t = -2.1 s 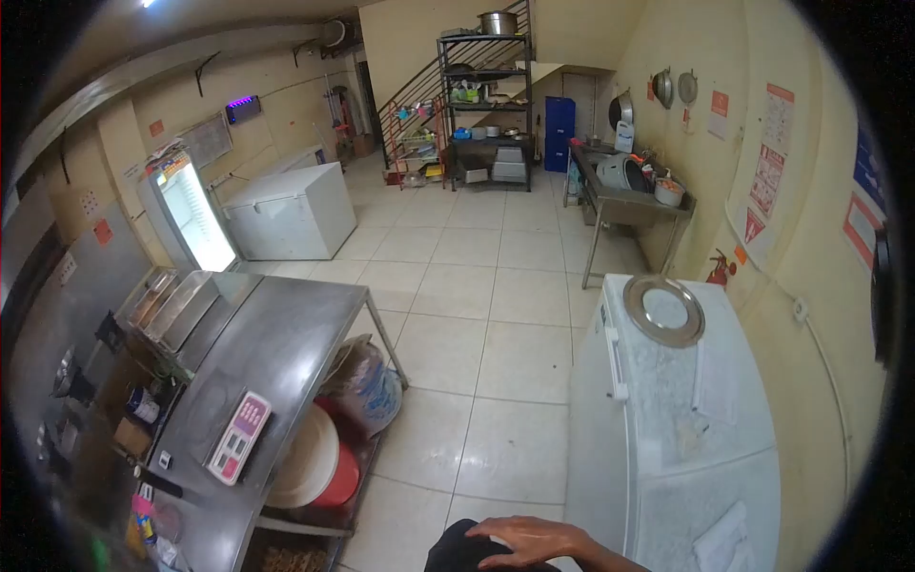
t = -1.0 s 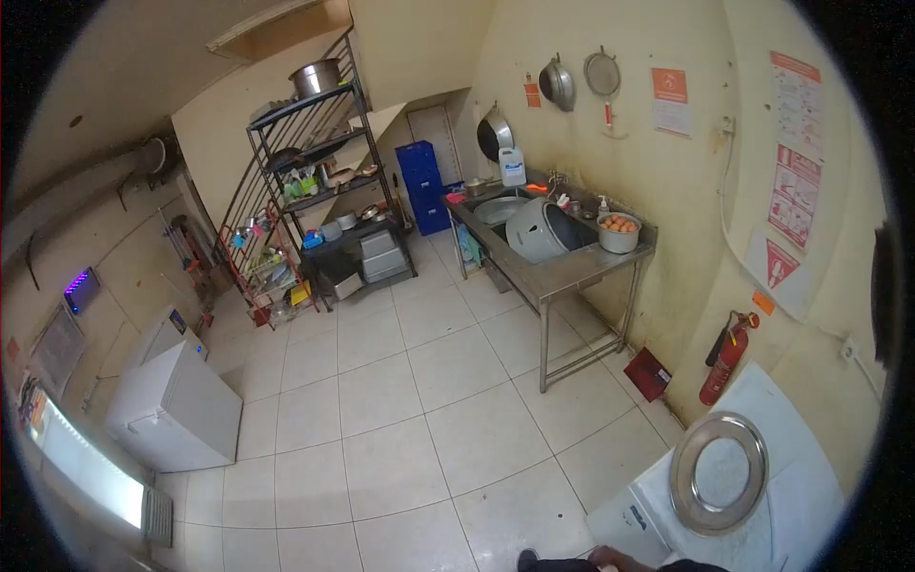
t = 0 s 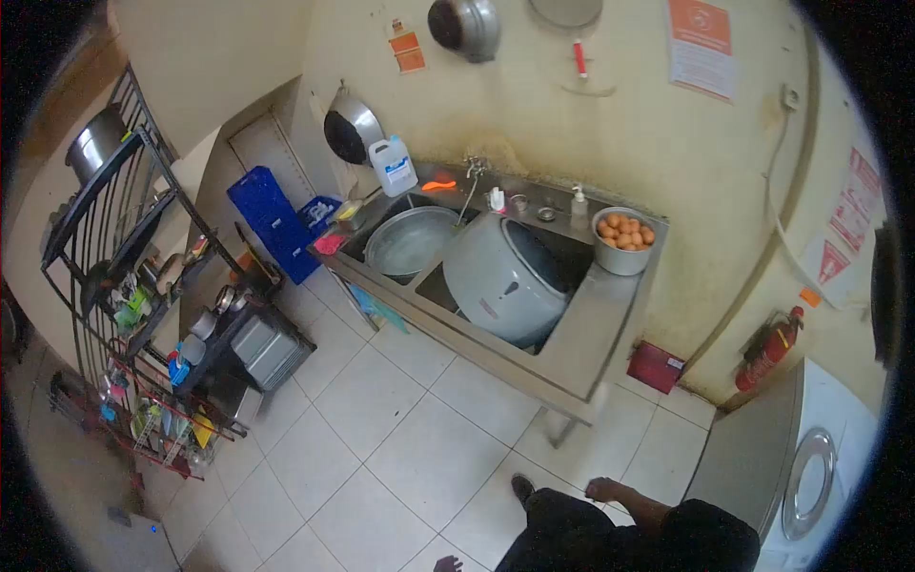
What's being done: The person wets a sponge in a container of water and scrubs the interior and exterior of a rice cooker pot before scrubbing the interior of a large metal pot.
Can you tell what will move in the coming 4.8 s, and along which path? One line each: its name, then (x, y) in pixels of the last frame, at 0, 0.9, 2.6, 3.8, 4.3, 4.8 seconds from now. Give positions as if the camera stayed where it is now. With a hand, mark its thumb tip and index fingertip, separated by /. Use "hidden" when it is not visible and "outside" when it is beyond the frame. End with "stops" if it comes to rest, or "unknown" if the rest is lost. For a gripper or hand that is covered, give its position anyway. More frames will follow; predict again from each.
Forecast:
yellow sponge: (347, 212) (347, 212) (346, 202) (399, 285) (464, 219) (480, 239)
left hand: (454, 561)/(452, 556) (320, 415)/(326, 416) (299, 271)/(301, 273) (336, 266)/(342, 268) (458, 222)/(463, 213) (463, 219)/(467, 212)
right hand: (587, 499)/(587, 495) (366, 320)/(367, 321) (337, 202)/(343, 203) (395, 268)/(406, 276) (458, 225)/(468, 214) (478, 240)/(487, 234)

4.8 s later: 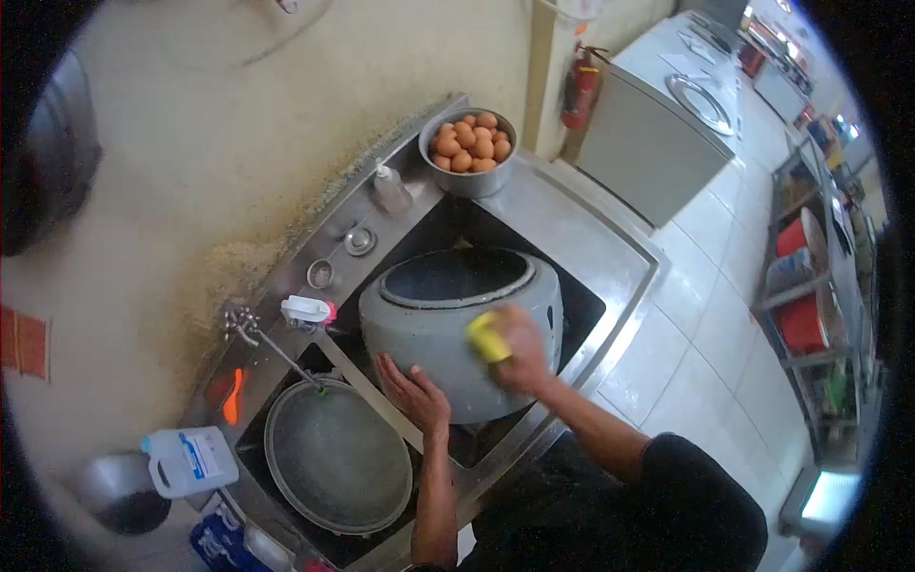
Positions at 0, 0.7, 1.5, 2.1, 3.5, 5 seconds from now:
yellow sponge: (489, 337) (458, 311) (522, 300) (593, 303) (552, 325) (529, 266)
left hand: (417, 365)/(385, 354) (457, 344)/(422, 324) stops
right hand: (496, 340)/(493, 321) (465, 316)/(456, 292) (511, 337)/(517, 299) (539, 348)/(570, 310) (505, 380)/(522, 325) (509, 307)/(497, 289)

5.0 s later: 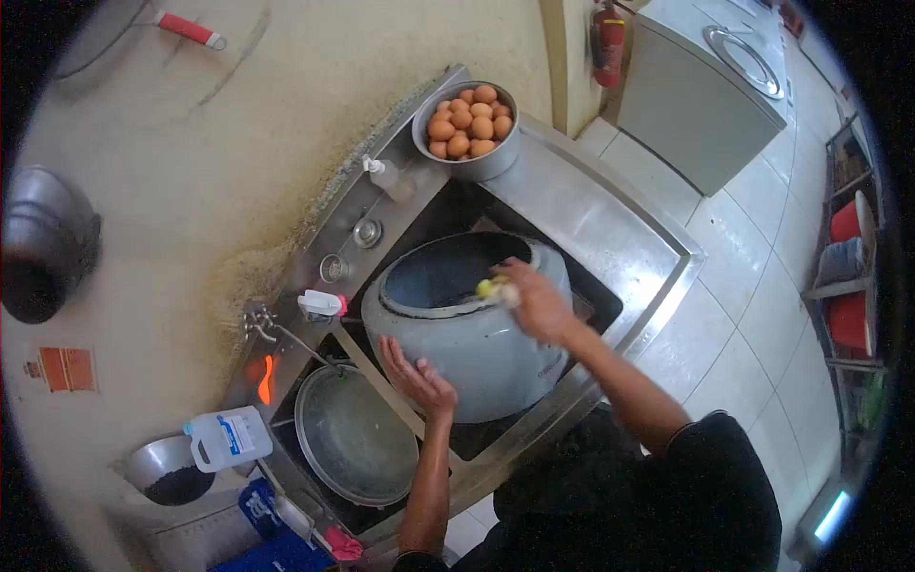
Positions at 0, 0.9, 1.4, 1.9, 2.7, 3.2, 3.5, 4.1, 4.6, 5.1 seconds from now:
yellow sponge: (493, 289) (433, 333) (448, 328) (413, 376) (429, 397) (477, 415) (468, 418) (394, 360) (387, 406) (390, 383)
grey rice cooker pot: (467, 323) (427, 345) (388, 365) (390, 373) (401, 368) (426, 345) (436, 340) (427, 353) (386, 388) (418, 356)
left hand: (423, 361)/(394, 338) (401, 366)/(382, 342) (393, 372)/(375, 347) (390, 391)/(371, 368) (432, 427)/(381, 392) (433, 413)/(385, 387) (434, 412)/(386, 387) (416, 410)/(381, 388) (385, 403)/(376, 384) (392, 370)/(391, 376)
right hand: (490, 320)/(477, 300) (449, 332)/(437, 320) (452, 339)/(444, 319) (425, 398)/(412, 374) (437, 410)/(417, 385) (469, 411)/(482, 377) (464, 419)/(471, 388) (391, 404)/(386, 368) (381, 424)/(376, 385) (461, 310)/(467, 302)

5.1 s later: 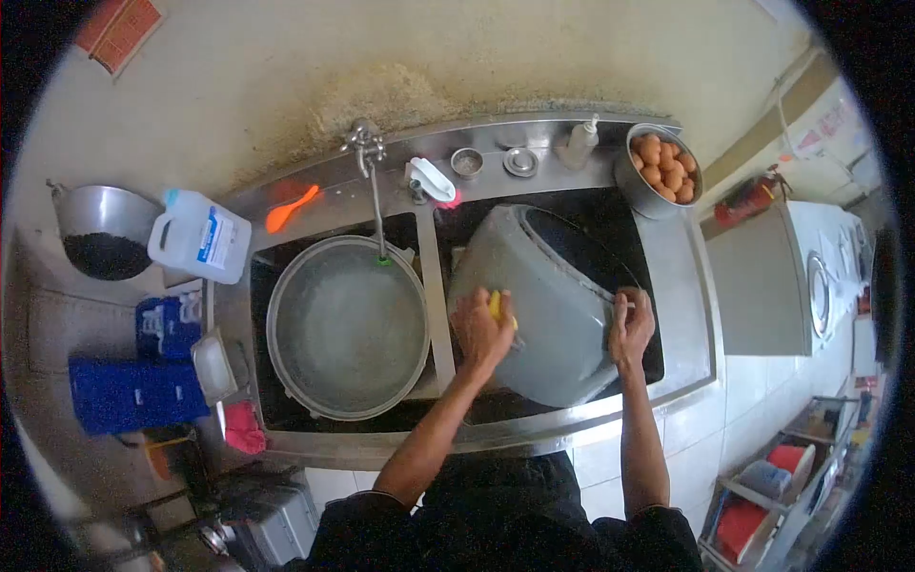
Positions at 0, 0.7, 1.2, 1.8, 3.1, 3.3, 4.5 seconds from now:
yellow sponge: (496, 309) (544, 313) (462, 282) (555, 373) (534, 230) (517, 208) (567, 281)
grey rice cooker pot: (540, 305) (543, 286) (538, 286) (540, 293) (535, 289) (544, 283) (560, 285)
left hand: (515, 300)/(498, 303) (498, 263)/(493, 268) (470, 271)/(472, 287) (548, 351)/(536, 354) (538, 230)/(528, 232) (529, 217)/(524, 220) (559, 262)/(549, 261)

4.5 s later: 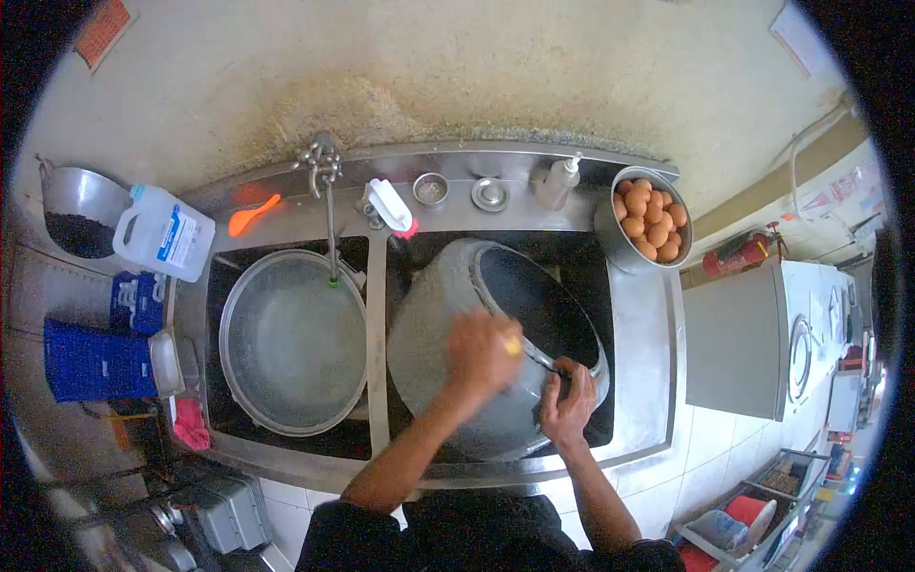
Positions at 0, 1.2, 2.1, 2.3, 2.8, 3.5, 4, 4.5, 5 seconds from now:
yellow sponge: (505, 346) (437, 269) (474, 433) (417, 395) (452, 444) (484, 375) (426, 366) (496, 371) (509, 411)
grey rice cooker pot: (496, 349) (483, 346) (465, 353) (462, 355) (462, 351) (462, 353) (458, 360) (471, 352) (470, 361)
left hand: (499, 323)/(488, 321) (465, 286)/(456, 289) (475, 409)/(461, 415) (426, 385)/(418, 390) (464, 417)/(458, 421) (462, 332)/(452, 336) (435, 354)/(425, 363) (495, 360)/(484, 358) (506, 392)/(494, 395)
right hand: (555, 376)/(562, 362) (554, 375)/(559, 364) (552, 375)/(556, 363) (554, 379)/(558, 369) (550, 374)/(554, 363) (546, 368)/(555, 358) (479, 302)/(503, 319) (538, 356)/(548, 370) (529, 337)/(540, 356)

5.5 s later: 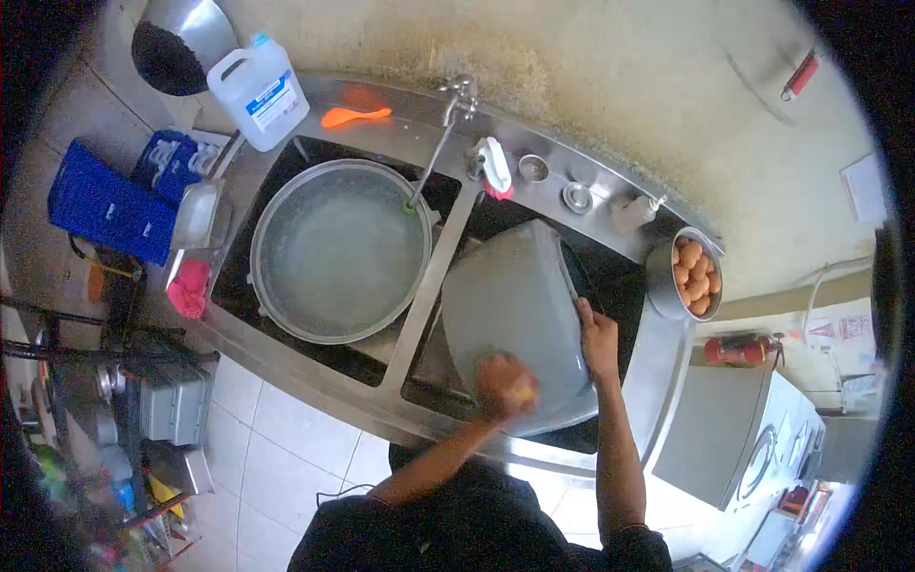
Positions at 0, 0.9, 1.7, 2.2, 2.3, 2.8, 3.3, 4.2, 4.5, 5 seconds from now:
yellow sponge: (522, 392) (509, 295) (492, 239) (576, 302) (548, 230) (590, 291) (579, 388) (511, 287) (504, 310) (538, 305)
grey rice cooker pot: (522, 326) (525, 322) (533, 314) (532, 309) (533, 311) (546, 308) (549, 317) (534, 318) stops
left hand: (525, 366)/(516, 367) (510, 280)/(501, 281) (518, 256)/(506, 257) (568, 261)/(558, 256) (567, 255)/(557, 248) (587, 288)/(588, 273) (583, 359)/(581, 355) (528, 278)/(517, 274) (516, 276)/(514, 265) (578, 285)/(574, 281)
right hand: (581, 301)/(577, 325) (582, 301)/(577, 319) (581, 302)/(575, 317) (581, 301)/(575, 315) (581, 300)/(575, 318) (618, 303)/(601, 323) (640, 330)/(620, 333) (608, 334)/(600, 340) (608, 333)/(598, 338) (600, 333)/(598, 335)

